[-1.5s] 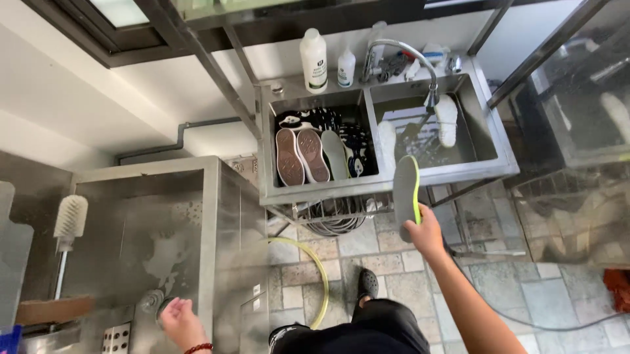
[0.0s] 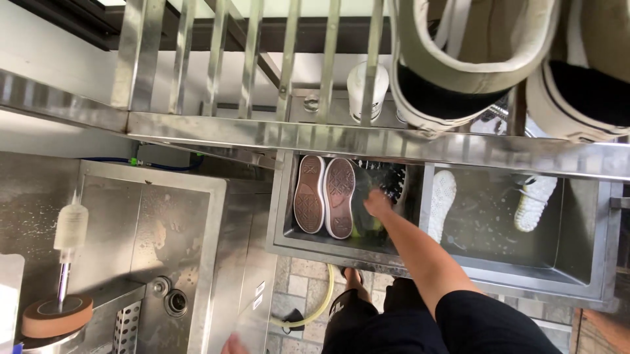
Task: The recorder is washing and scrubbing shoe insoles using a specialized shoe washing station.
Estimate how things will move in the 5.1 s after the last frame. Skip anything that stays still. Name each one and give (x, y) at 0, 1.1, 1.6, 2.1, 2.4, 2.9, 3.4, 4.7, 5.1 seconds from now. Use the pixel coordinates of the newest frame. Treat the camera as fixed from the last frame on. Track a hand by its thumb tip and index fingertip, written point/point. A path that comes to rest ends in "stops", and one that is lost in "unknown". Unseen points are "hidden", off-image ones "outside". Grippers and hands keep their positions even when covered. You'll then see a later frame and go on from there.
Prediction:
white and gray insole: (441, 202) (441, 202) (441, 202) (421, 202) (441, 208) (470, 212) (463, 211) (438, 215) (444, 203)
white and gray insole: (534, 200) (534, 200) (534, 200) (534, 200) (534, 200) (534, 200) (534, 200) (561, 266) (530, 248)
left hand: (241, 321)/(238, 319) (377, 216)/(370, 205) (373, 209)/(371, 207) (389, 213)/(382, 201) (387, 217)/(383, 207) (396, 219)/(392, 212) (406, 218)/(403, 212) (470, 225)/(461, 213) (468, 223)/(460, 209)
right hand: (367, 201)/(371, 198) (369, 195)/(373, 183) (393, 214)/(403, 178) (422, 219)/(443, 194) (451, 210)/(453, 206) (475, 220)/(473, 215) (485, 223)/(483, 228) (557, 253)/(548, 258) (526, 247)/(516, 251)

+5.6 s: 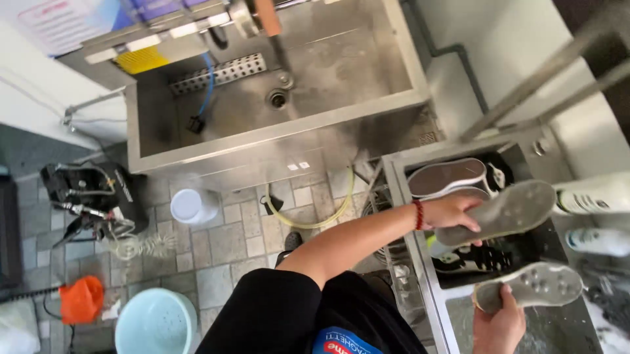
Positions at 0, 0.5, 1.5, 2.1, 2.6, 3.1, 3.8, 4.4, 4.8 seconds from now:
white and gray insole: (500, 212) (200, 119) (272, 127) stops
white and gray insole: (529, 287) (248, 101) (199, 77) (182, 65) (187, 57) (177, 56) (184, 49) (203, 62) (198, 54)
left hand: (475, 228)/(487, 214) (172, 120)/(176, 110) (204, 83)/(205, 83) (181, 59)/(189, 56) (191, 63)/(196, 60) (182, 61)/(187, 56) (188, 53)/(192, 48) (199, 56)/(202, 53) (196, 54)/(200, 47)
right hand: (505, 289)/(506, 281) (255, 123)/(260, 121) (195, 83)/(198, 84) (184, 83)/(186, 85) (187, 57)/(189, 62) (185, 69)/(186, 73) (193, 56)/(197, 61) (231, 55)/(218, 55) (225, 51)/(213, 53)

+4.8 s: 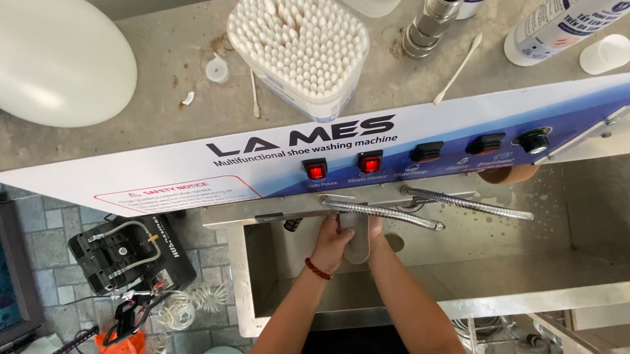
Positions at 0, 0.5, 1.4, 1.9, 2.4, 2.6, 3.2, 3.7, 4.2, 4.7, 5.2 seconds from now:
white and gray insole: (355, 230) (353, 239) (356, 241) (351, 246) (350, 244) (350, 245) (338, 211) (344, 216) (350, 220) (355, 224) (352, 230)
left hand: (353, 230)/(350, 206) (352, 241)/(354, 221) (354, 247)/(357, 226) (349, 253)/(350, 228) (345, 218)/(343, 199) (337, 203)/(334, 193) (298, 188)/(309, 175) (303, 190)/(313, 183) (295, 187)/(308, 178) (318, 188)/(321, 189) (323, 191)/(327, 187)
right hand: (375, 195)/(350, 188) (377, 198)/(351, 187) (382, 204)/(359, 196) (365, 222)/(357, 210) (355, 236)/(352, 224) (352, 239)/(348, 230) (342, 198)/(339, 189) (354, 174)/(341, 174) (344, 195)/(340, 189) (367, 234)/(360, 227) (367, 252)/(363, 247)

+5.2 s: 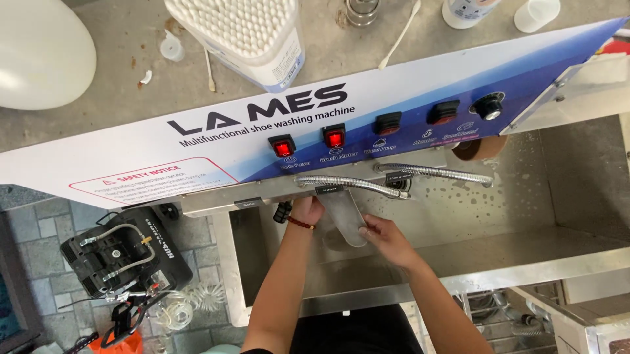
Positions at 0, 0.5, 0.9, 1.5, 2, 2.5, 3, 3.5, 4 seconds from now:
white and gray insole: (345, 213) (349, 215) (346, 196) (347, 193) (319, 201) (315, 204) (330, 217) (332, 224) (332, 224)
left hand: (314, 177)/(318, 174) (316, 191)/(316, 182) (313, 199)/(306, 183) (314, 189)/(317, 182) (320, 212)/(319, 210) (317, 223)/(317, 222) (319, 190)/(323, 180) (328, 183)/(328, 174) (323, 185)/(319, 170)
right hand: (360, 233)/(356, 228) (372, 229)/(366, 217) (377, 197)/(375, 192) (378, 186)/(371, 184) (344, 170)/(319, 168) (337, 175)/(320, 172) (334, 197)/(329, 188) (333, 215)/(325, 199) (333, 228)/(327, 219)

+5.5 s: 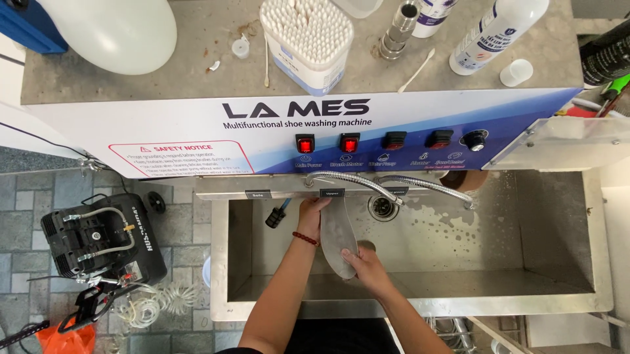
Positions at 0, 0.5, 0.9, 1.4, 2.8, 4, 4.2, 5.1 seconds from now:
white and gray insole: (338, 234) (339, 224) (333, 212) hidden hidden hidden hidden (341, 231)
left hand: (328, 198)/(330, 194) (330, 208)/(330, 201) (328, 215)/(331, 209) (324, 181)/(319, 176) (327, 206)/(326, 192) (320, 182)/(329, 177) (313, 175)/(328, 170) (328, 202)/(333, 195)
right hand: (343, 248)/(339, 255) (348, 244)/(355, 243) (355, 205)/(339, 201) (358, 178)/(343, 171) (341, 201)/(340, 196) (347, 193)/(342, 190) (354, 183)/(345, 181) (346, 258)/(342, 257)

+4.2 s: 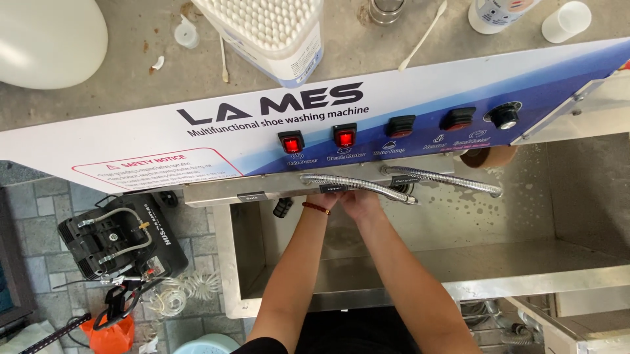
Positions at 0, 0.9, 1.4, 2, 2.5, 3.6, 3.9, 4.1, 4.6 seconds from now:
white and gray insole: hidden (345, 222) (348, 228) (350, 215) (341, 227) (331, 206) (335, 205) (342, 194) hidden
left hand: (312, 163)/(327, 155) (329, 192)/(334, 183) (345, 199)/(349, 189) (344, 195)/(348, 188) (333, 214)/(332, 184) (306, 175)/(315, 169) (314, 173)/(321, 171) (314, 162)/(324, 153) (310, 177)/(319, 170)
right hand: (356, 168)/(346, 166) (352, 252)/(348, 250) (350, 264)/(345, 261) (349, 214)/(344, 209) (341, 232)/(336, 224) (332, 221)/(342, 217) (339, 215)/(345, 212) (336, 189)/(343, 184) (331, 183)/(340, 174)

